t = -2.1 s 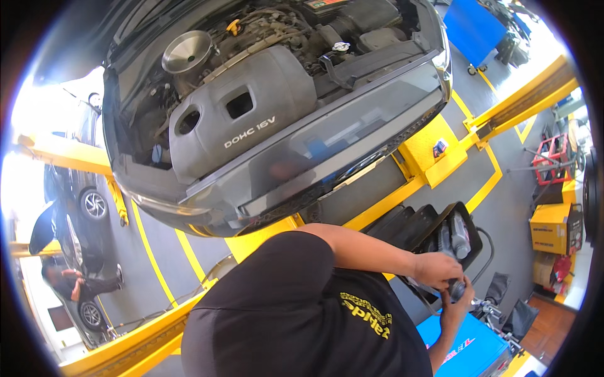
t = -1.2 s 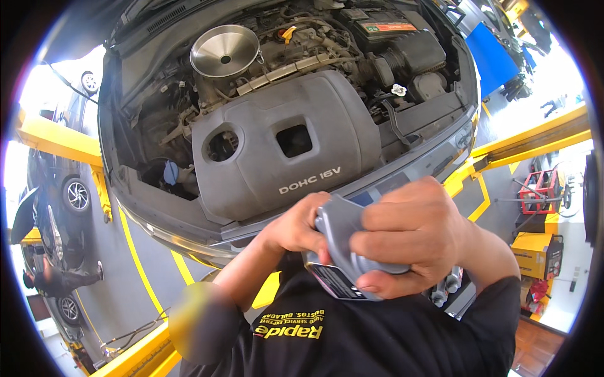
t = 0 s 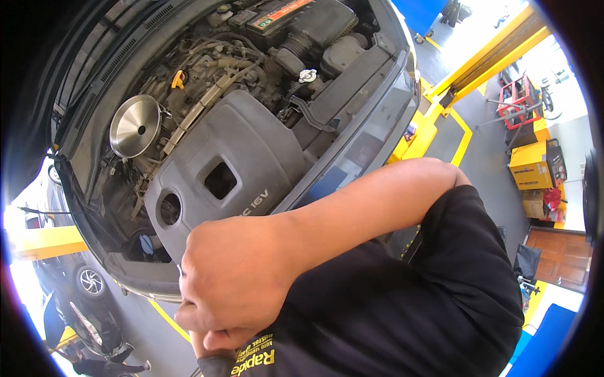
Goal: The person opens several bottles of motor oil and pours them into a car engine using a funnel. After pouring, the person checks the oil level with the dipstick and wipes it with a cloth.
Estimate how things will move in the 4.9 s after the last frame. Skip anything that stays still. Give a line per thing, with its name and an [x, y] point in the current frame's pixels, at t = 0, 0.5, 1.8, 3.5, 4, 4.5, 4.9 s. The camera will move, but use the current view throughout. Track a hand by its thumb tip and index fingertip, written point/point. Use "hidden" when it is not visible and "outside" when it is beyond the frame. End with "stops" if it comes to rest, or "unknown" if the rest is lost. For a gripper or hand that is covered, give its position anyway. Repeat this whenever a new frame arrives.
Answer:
grey 1L motor oil bottle: hidden hidden [241, 276] [222, 215] [203, 170] [237, 261] [225, 260]
grey bottle cap: hidden hidden [237, 230] [336, 91] stops
silver foil seal: hidden hidden hidden [198, 197] [198, 129] [211, 266] [194, 254]
left hand: [205, 293]/[194, 248] [203, 292]/[182, 246] [210, 238]/[207, 205] [191, 251]/[175, 205] [201, 183]/[180, 176] [205, 292]/[223, 225] [192, 286]/[211, 228]
right hand: [216, 328]/[213, 294] [235, 343]/[218, 293] [297, 267]/[257, 262] [339, 104]/[328, 85] [234, 119]/[231, 102] [240, 289]/[215, 254] [221, 282]/[206, 248]

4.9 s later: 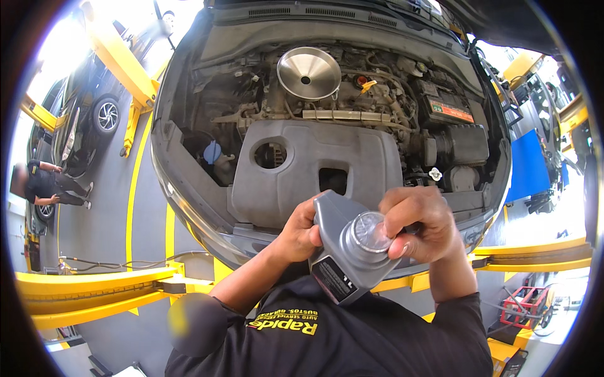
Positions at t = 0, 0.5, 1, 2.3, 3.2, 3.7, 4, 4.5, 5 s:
grey 1L motor oil bottle: [349, 248] [347, 256] [305, 190] [333, 166] [423, 175] [378, 148] [397, 161] [426, 185] [376, 113]
silver foil seal: [372, 232] [401, 227] [338, 179] hidden hidden hidden hidden hidden hidden
left hand: [311, 244]/[345, 215] [326, 242]/[369, 204] [304, 204]/[288, 179] [307, 99]/[296, 78] [389, 134]/[367, 107] [323, 130]/[317, 107] [305, 132]/[309, 107] [311, 100]/[314, 89] [286, 76]/[281, 59]
right hand: [381, 266]/[385, 236] [410, 280]/[401, 216] [333, 199]/[347, 169] [416, 163]/[419, 153] [387, 197]/[430, 171] [350, 166]/[378, 129] [362, 175]/[389, 132] [420, 204]/[430, 171] [384, 114]/[381, 103]

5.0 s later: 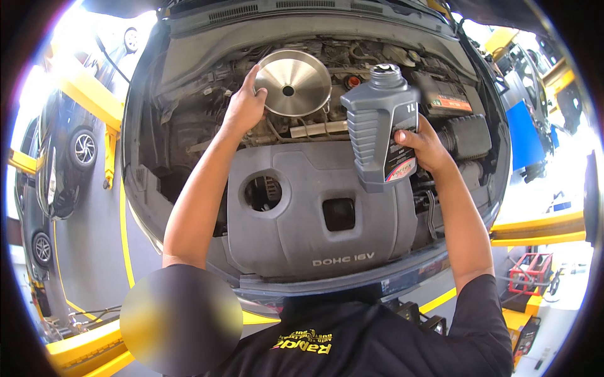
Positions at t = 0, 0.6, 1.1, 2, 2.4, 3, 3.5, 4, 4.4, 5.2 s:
grey 1L motor oil bottle: [383, 132] [354, 95] [356, 93] [362, 93] [362, 88] [357, 85] [358, 88] [366, 86] [366, 84] [372, 79]
left hand: [265, 90]/[255, 69] [258, 85]/[254, 65] [258, 85]/[256, 66] [257, 85]/[255, 64] [257, 84]/[255, 64] [257, 80]/[255, 61] stops
right hand: [396, 136]/[386, 116] [346, 74]/[348, 83] [346, 71]/[350, 82] [354, 70]/[358, 81] [357, 65]/[358, 75] [351, 62]/[352, 74] [350, 63]/[352, 76] [354, 61]/[359, 72] [353, 60]/[359, 72] [357, 53]/[361, 65]

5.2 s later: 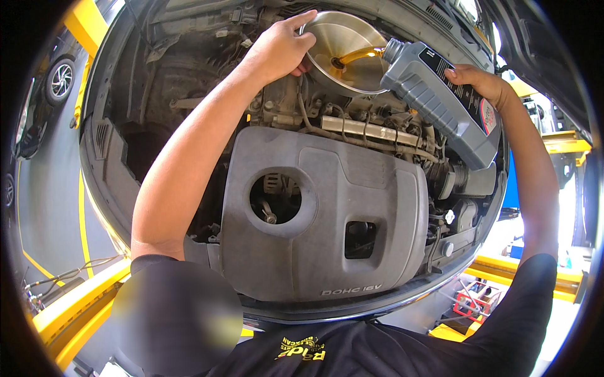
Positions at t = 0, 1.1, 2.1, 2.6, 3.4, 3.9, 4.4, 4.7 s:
grey 1L motor oil bottle: [442, 101] [432, 77] [395, 51] [388, 43] outside outside stops
left hand: [311, 39]/[314, 16] [313, 40]/[316, 18] [309, 48]/[314, 22] [331, 60]/[336, 22] [323, 29]/[317, 13] [323, 26]/[318, 10] stops
right hand: [443, 69]/[433, 79] [430, 40]/[427, 53] [402, 40]/[396, 66] [389, 38]/[389, 65] [365, 39]/outside [370, 34]/outside [375, 30]/outside [376, 31]/outside

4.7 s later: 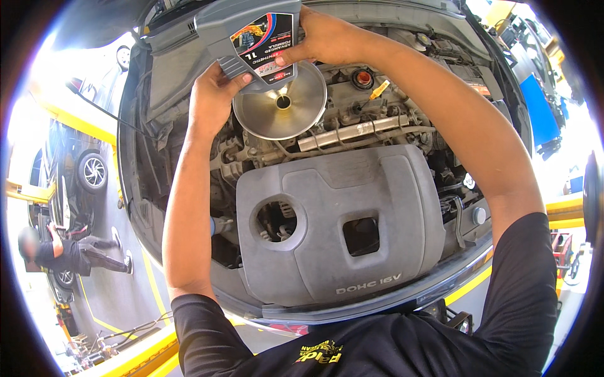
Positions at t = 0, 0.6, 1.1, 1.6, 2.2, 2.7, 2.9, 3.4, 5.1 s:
grey 1L motor oil bottle: [253, 43] [249, 42] [247, 46] [248, 44] [259, 55] [273, 135] [274, 142] [250, 114] [364, 164]
left hand: [249, 75]/[241, 63] [248, 73]/[239, 62] [248, 74]/[240, 61] [250, 73]/[242, 60] [251, 86]/[242, 74] [231, 125]/[236, 99] [226, 119]/[233, 109] [212, 107]/[207, 88] [274, 271]/[237, 22]
right hand: [280, 60]/[267, 11] [276, 56]/[268, 6] [277, 56]/[266, 9] [279, 56]/[270, 9] [287, 68]/[280, 18] [308, 124]/[292, 101] [301, 139]/[286, 134] [360, 42]/[353, 25] [493, 324]/[493, 319]

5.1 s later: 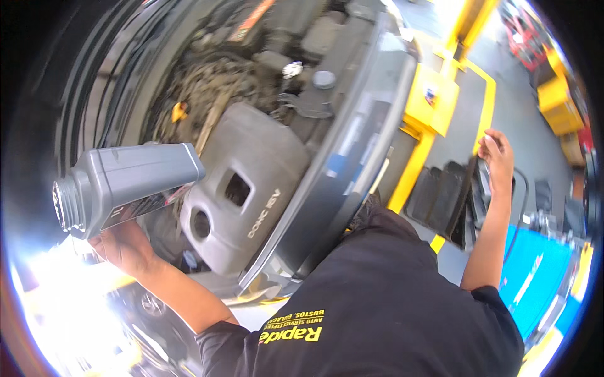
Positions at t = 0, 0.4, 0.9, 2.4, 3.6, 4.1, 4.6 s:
grey 1L motor oil bottle: [130, 187] [151, 300] [208, 230] [515, 255] [529, 263] [514, 238] [509, 234]
grey bottle cap: [324, 80] [324, 80] [213, 118] [539, 253] [532, 279] [515, 251] [508, 239]
left hand: [96, 229]/[84, 204] [142, 330]/[128, 324] [202, 249]/[178, 233] [506, 250]/[522, 226] [530, 259]/[542, 250] [487, 236]/[493, 225] [464, 239]/[475, 229]
right hand: [489, 139]/[486, 133] [365, 63]/[360, 53] [254, 117]/[219, 104] [536, 252]/[545, 237] [541, 273]/[541, 273] [517, 246]/[521, 252] [510, 237]/[515, 237]

